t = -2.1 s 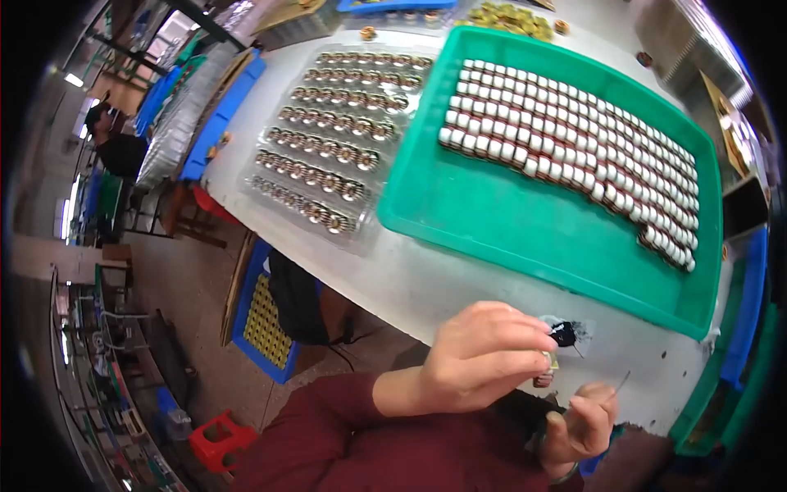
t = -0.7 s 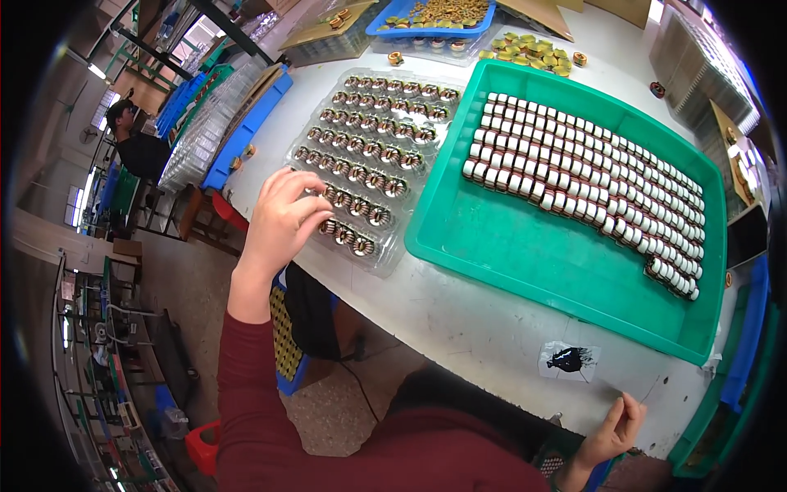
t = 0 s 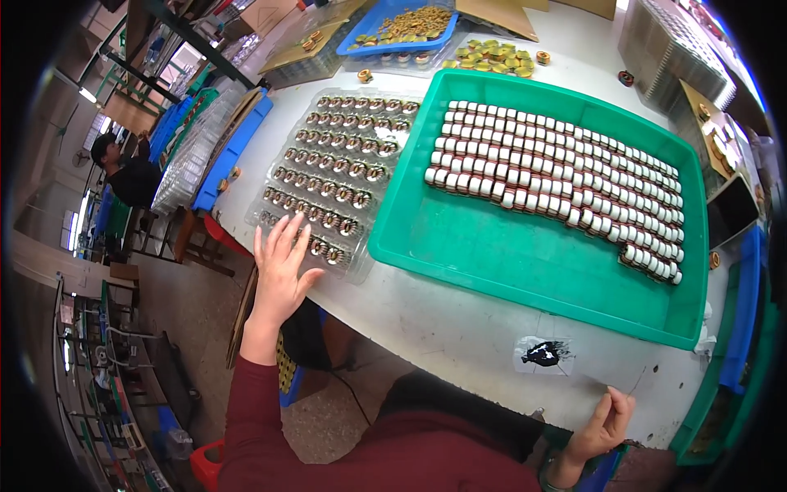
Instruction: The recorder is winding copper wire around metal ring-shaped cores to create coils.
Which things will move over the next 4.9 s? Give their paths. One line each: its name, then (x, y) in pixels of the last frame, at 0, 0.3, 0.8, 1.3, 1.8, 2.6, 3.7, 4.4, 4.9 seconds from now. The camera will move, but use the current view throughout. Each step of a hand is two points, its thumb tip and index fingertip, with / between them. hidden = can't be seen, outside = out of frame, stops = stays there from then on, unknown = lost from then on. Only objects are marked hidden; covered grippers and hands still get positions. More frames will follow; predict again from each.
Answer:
copper-wound ring coil on base: (628, 253) (628, 253) (618, 282) (602, 319) (573, 369) (524, 436) (519, 443) (533, 441) (530, 444)
thin copper wire applicator: (637, 381) (630, 386) (608, 380) (624, 385) (624, 392) (565, 420) (566, 414) (562, 404) (560, 416)
left hand: (329, 270)/(309, 229) (336, 263)/(317, 217) (609, 272)/(623, 259) (616, 259)/(618, 255) (556, 377)/(576, 366) (509, 440)/(526, 423) (504, 442)/(522, 431) (516, 448)/(529, 431) (517, 450)/(527, 443)
right hand: (605, 400)/(605, 391) (604, 404)/(603, 393) (600, 402)/(607, 388) (596, 399)/(602, 387) (593, 404)/(600, 393) (515, 435)/(536, 425) (516, 441)/(536, 426) (530, 442)/(537, 425) (514, 440)/(528, 426)

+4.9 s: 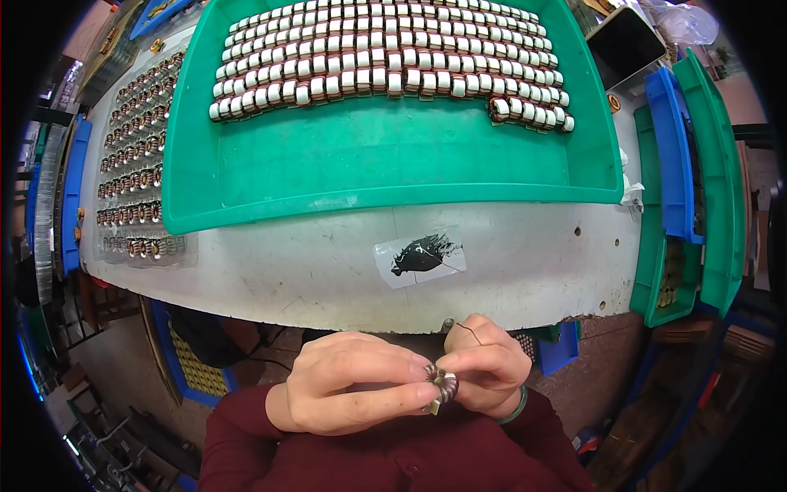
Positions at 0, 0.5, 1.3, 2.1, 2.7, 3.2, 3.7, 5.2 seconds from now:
copper-wound ring coil on base: (440, 387) (394, 369) (362, 278) (367, 279) (367, 278) (366, 278) (366, 278) (403, 389)
thin copper wire applicator: (470, 332) (474, 309) (460, 262) (453, 258) (456, 257) (456, 256) (457, 255) (448, 387)
left hand: (429, 398)/(432, 392) (388, 367)/(384, 353) (370, 284)/(359, 271) stops
right hand: (427, 379)/(431, 360) (441, 363)/(434, 351) (479, 278)/(485, 274) (464, 269)/(470, 265) (473, 267)/(478, 268) unknown

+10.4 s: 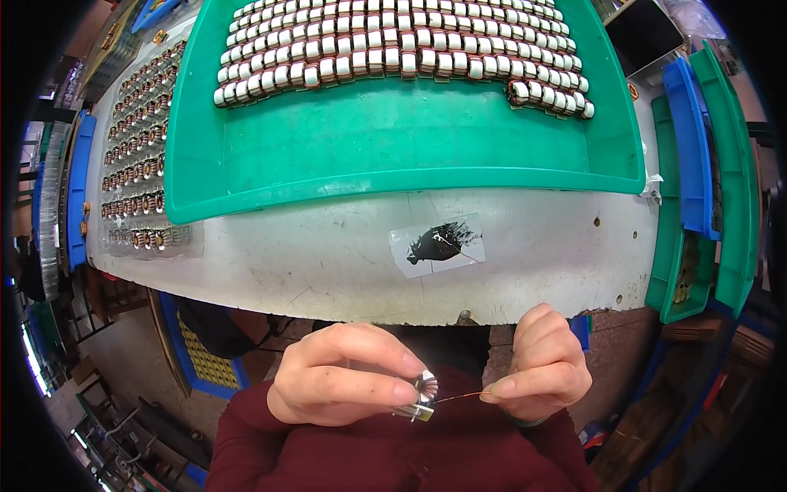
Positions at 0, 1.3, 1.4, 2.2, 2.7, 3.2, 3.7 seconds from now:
copper-wound ring coil on base: (421, 395) (417, 390) (418, 390) hidden hidden (413, 376) (415, 380)
left hand: (412, 402)/(410, 397) (409, 401)/(416, 375) (411, 401)/(413, 378) unknown
right hand: (468, 392)/(488, 391) (471, 382)/(491, 376) (469, 382)/(489, 378) (467, 379)/(484, 372) (467, 380)/(480, 372) unknown

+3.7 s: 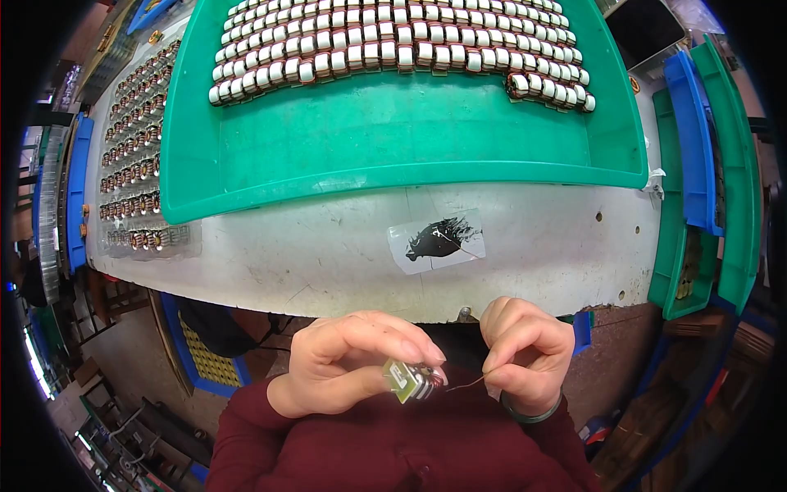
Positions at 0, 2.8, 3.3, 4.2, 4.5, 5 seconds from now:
thin copper wire applicator: (467, 384) (461, 380) (460, 380) (459, 380) (480, 361) (532, 316)
left hand: (404, 389)/(411, 357) (397, 396)/(397, 369) stops
right hand: (474, 374)/(486, 368) (479, 376)/(489, 382) (479, 375)/(488, 384) (477, 372)/(488, 380) (491, 355)/(503, 358) (536, 332)/(534, 310)

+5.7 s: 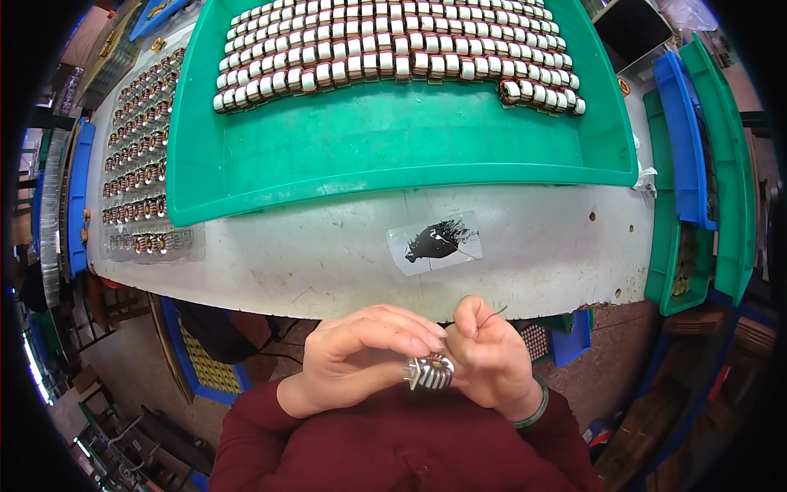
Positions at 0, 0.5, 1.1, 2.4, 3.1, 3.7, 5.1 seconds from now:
copper-wound ring coil on base: (430, 371) (439, 370) (442, 370) (441, 377) (281, 291) (124, 247) (117, 257)
thin copper wire applicator: (491, 316) (511, 371) hidden (494, 405) (449, 273) hidden hidden
left hand: (421, 374)/(420, 351) (427, 377)/(434, 346) (425, 395)/(437, 344) (426, 383)/(430, 358) (277, 286)/(265, 280) (116, 240)/(118, 239) (107, 250)/(111, 250)
right hand: (465, 358)/(459, 312) (440, 376)/(449, 357) (464, 373)/(466, 339) (440, 381)/(455, 367) (431, 328)/(444, 304) (573, 250)/(580, 232) (573, 247)/(573, 234)

